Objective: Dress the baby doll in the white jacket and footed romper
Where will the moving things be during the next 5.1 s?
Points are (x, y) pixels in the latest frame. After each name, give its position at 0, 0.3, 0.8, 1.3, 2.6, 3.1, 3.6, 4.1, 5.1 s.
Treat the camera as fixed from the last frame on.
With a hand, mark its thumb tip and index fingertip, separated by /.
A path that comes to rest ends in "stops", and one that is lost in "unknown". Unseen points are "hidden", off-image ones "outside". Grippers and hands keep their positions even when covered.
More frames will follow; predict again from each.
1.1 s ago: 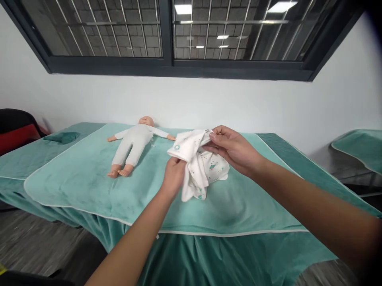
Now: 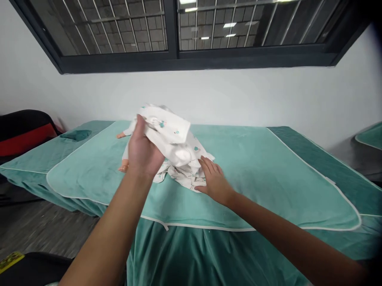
white baby jacket: (167, 135) (114, 110) (84, 120) (165, 149) (186, 176) (198, 180) (199, 178) (198, 161) (200, 168)
white printed footed romper: (185, 173) (177, 171) (206, 164) (267, 173) (271, 168) stops
left hand: (141, 112)/(160, 104) (79, 94)/(101, 81) (90, 122)/(69, 104) (172, 131)/(166, 124) (174, 167)/(176, 160) (185, 169)/(188, 167) (188, 167)/(190, 167) (174, 139)/(184, 133) (192, 158)/(195, 155)
right hand: (196, 186)/(197, 160) (184, 186)/(187, 162) (220, 165)/(218, 158) (269, 167)/(270, 167) (205, 167)/(199, 167) (222, 171)/(222, 165) (239, 162)/(238, 160) (223, 130)/(212, 127) (205, 156)/(202, 156)

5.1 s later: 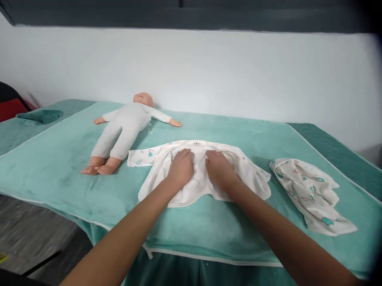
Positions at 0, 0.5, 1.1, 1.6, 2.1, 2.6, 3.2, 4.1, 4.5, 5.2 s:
white baby jacket: (200, 173) (200, 165) (201, 161) (199, 160) (197, 161) (198, 162) (199, 159) (203, 163) stops
left hand: (190, 161)/(195, 157) (186, 140)/(180, 133) (189, 138)/(179, 133) (188, 138)/(178, 133) (188, 138)/(180, 137) (189, 143)/(180, 137) (189, 158)/(178, 149) unknown
right hand: (209, 160)/(204, 159) (216, 152)/(209, 135) (213, 145)/(214, 135) (210, 145)/(209, 135) (195, 141)/(203, 134) (195, 144)/(203, 137) (200, 174)/(201, 161) (248, 172)/(242, 171) (251, 157)/(256, 159) (253, 154)/(257, 141)

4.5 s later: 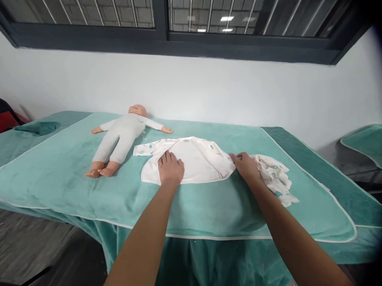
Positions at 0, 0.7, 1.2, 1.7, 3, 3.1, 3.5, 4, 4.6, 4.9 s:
white baby jacket: (191, 160) (191, 160) (190, 161) (191, 161) (190, 161) (189, 161) (190, 161) (187, 162) (185, 166) (185, 166)
left hand: (178, 160)/(171, 153) (179, 160)/(172, 153) (178, 160)/(172, 153) (179, 160)/(173, 153) (177, 160)/(173, 154) (177, 160)/(173, 154) (172, 163)/(173, 155) (170, 166)/(172, 155) (139, 152)/(146, 144) (137, 155)/(145, 146)
right hand: (229, 155)/(234, 157) (229, 153)/(232, 142) (234, 141)/(235, 136) (226, 141)/(226, 136) (228, 140)/(228, 135) (221, 139)/(220, 134) (168, 157)/(163, 154) unknown

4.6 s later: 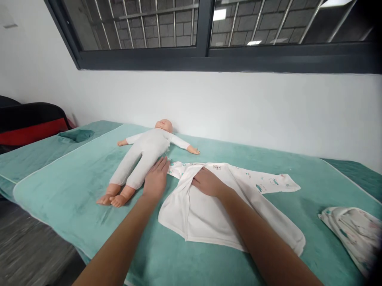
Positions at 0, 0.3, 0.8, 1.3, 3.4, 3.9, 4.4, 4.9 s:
baby doll: (150, 147) (150, 147) (150, 147) (150, 147) (146, 147) (171, 159) (239, 200) (234, 203)
white baby jacket: (218, 203) (218, 203) (230, 208) (234, 216) (194, 225) stops
left hand: (163, 173)/(172, 164) (160, 177)/(170, 166) (168, 211)/(171, 200) (166, 223)/(168, 214) (139, 146)/(143, 151) (159, 160)/(167, 159) (235, 207)/(225, 191) (223, 205)/(219, 194)
right hand: (190, 178)/(187, 180) (191, 177)/(188, 175) (189, 196)/(191, 180) (198, 225)/(197, 199) unknown

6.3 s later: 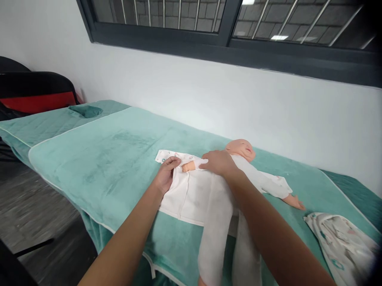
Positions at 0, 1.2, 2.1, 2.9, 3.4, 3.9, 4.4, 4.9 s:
baby doll: (230, 187) (240, 184) (236, 187) (227, 193) (217, 187) (213, 186) (210, 187) (210, 189)
white baby jacket: (188, 191) (205, 194) (229, 190) (250, 201) (251, 198) (258, 197) (266, 196) (239, 178)
left hand: (183, 162)/(179, 162) (203, 155)/(204, 160) (225, 161)/(222, 166) (247, 170)/(248, 167) (248, 165)/(252, 163) (237, 159)/(242, 159) (238, 165)/(239, 158) (229, 148)/(232, 147)
right hand: (201, 165)/(204, 164) (252, 166)/(255, 163) (248, 167)/(245, 161) (266, 167)/(261, 175) (281, 165)/(268, 169) unknown

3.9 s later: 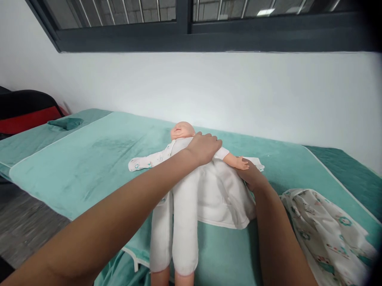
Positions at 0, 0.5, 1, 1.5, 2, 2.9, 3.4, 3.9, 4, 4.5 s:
white baby jacket: (223, 186) (226, 185) (195, 170) (187, 180) (189, 176) (188, 174) (185, 175) stops
left hand: (207, 150)/(212, 150) (211, 156)/(213, 149) (197, 141)/(201, 140) (190, 148)/(193, 147) (139, 162)/(141, 156) (133, 159)/(133, 148) (146, 175)/(150, 167) (150, 175)/(155, 171) (150, 175)/(154, 171) (156, 176)/(160, 172)

